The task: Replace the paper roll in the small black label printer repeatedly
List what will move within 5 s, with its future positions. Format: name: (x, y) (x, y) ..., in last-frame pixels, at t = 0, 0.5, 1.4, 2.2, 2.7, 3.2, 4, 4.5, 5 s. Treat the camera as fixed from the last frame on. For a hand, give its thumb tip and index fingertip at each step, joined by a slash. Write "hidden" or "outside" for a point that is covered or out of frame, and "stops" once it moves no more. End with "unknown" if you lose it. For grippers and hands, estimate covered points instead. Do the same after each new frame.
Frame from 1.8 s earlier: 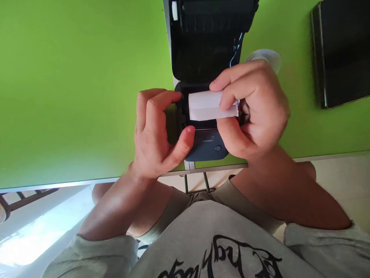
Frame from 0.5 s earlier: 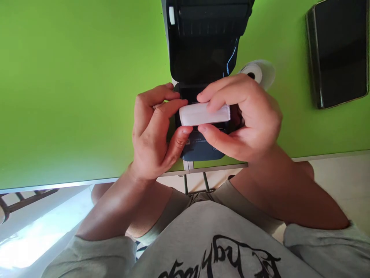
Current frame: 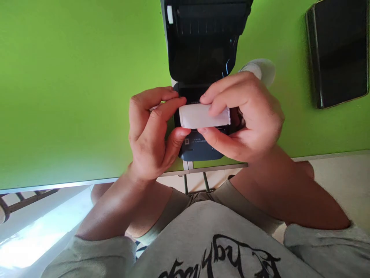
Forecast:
white paper roll: (205, 116) (212, 98) (203, 99) (199, 122) (203, 125) stops
left hand: (189, 129)/(191, 101) (189, 129)/(189, 100) (185, 126)/(191, 100) (188, 138)/(177, 85) (201, 148)/(177, 77) (204, 149)/(176, 68) (202, 145)/(210, 97) (188, 123)/(198, 99) (188, 128)/(195, 92)
right hand: (185, 138)/(194, 106) (208, 111)/(215, 106) (206, 111)/(212, 113) (205, 141)/(215, 146) (287, 47)/outside (335, 30)/(268, 32) (210, 120)/(222, 69) (208, 114)/(216, 73) unknown

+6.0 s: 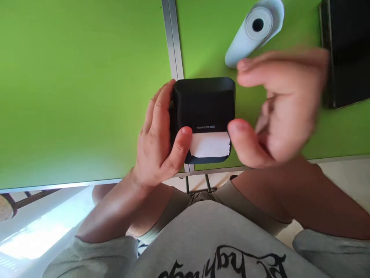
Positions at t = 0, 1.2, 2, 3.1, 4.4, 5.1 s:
small black label printer with hinged lid: (203, 120) (200, 121) (202, 122) (203, 111) stops
white paper roll: (210, 144) (210, 144) (210, 144) (203, 121) (348, 3) (288, 26)
left hand: (191, 138)/(184, 82) (202, 171)/(177, 107) (202, 168)/(174, 106) (202, 171)/(175, 108) stops
right hand: (223, 123)/(221, 78) (213, 132)/(200, 87) (214, 136)/(213, 96) (208, 96)/(208, 100) outside (258, 40)/outside

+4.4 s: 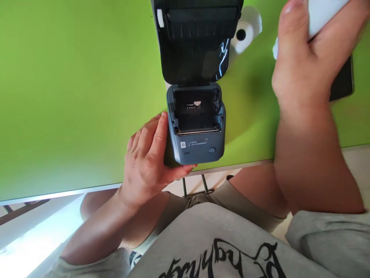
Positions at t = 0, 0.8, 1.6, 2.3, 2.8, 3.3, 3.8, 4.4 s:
white paper roll: (317, 19) (269, 37) (279, 32) (289, 26) stops
white paper roll: (245, 32) (245, 32) (264, 51) (245, 93) (249, 89) (228, 94) (201, 100) (197, 111)
right hand: (295, 10)/(299, 1) (243, 49)/outside (238, 78)/(248, 33) (222, 110)/(235, 59) (227, 102)/(237, 63) unknown

